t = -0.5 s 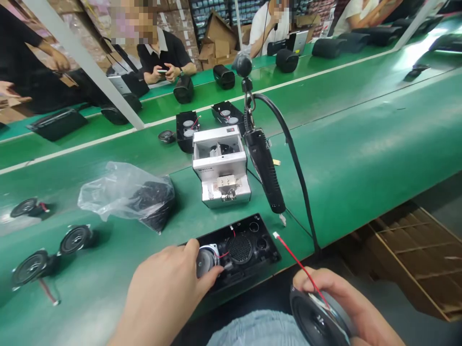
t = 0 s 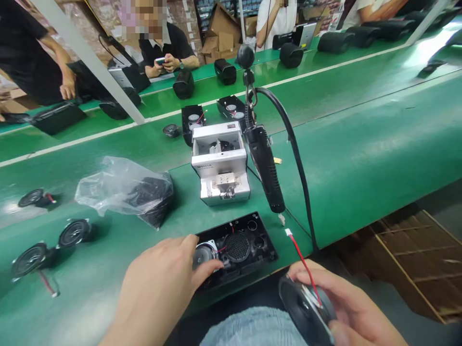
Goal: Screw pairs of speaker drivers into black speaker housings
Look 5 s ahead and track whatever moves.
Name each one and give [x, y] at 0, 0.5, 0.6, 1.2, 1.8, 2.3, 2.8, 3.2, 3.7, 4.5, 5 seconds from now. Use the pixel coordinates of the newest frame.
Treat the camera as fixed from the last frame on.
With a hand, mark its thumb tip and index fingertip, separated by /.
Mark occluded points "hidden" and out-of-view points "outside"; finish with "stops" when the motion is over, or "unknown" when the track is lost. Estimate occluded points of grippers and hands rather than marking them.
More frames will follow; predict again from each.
black electric screwdriver: [265, 168] [265, 168] [265, 168] [265, 168] [265, 168] [265, 168] [265, 168] [265, 168] [265, 168] [304, 107] [195, 139]
speaker driver with red wire: hidden hidden [247, 251] [235, 247] [236, 247] [234, 247] [234, 247] [236, 248] [234, 252] stops
left hand: [207, 258]/[190, 258] [217, 250]/[223, 259] [212, 253]/[217, 258] [200, 270]/[206, 265] [194, 260]/[207, 263] [193, 259]/[206, 260] [192, 261]/[204, 260] [194, 263]/[202, 260] [197, 278]/[192, 244] [178, 284]/[199, 243] [187, 292]/[199, 240]

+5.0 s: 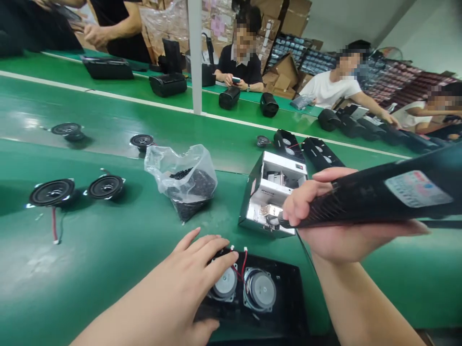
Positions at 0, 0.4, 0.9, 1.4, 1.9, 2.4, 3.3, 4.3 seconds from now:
black electric screwdriver: [375, 197] [396, 196] [404, 187] [357, 187] [361, 190] [359, 191] [362, 197] [369, 190]
left hand: [206, 310]/[239, 259] [244, 294]/[256, 272] [260, 307]/[256, 284] [262, 312]/[256, 284] [262, 311]/[256, 284] [262, 310]/[256, 284] [263, 310]/[256, 285] [263, 307]/[253, 287]
right hand: outside/[318, 177] outside/[347, 162] outside/[348, 168] outside/[322, 167] outside/[327, 166] outside/[328, 172] outside/[333, 168] outside/[335, 158]

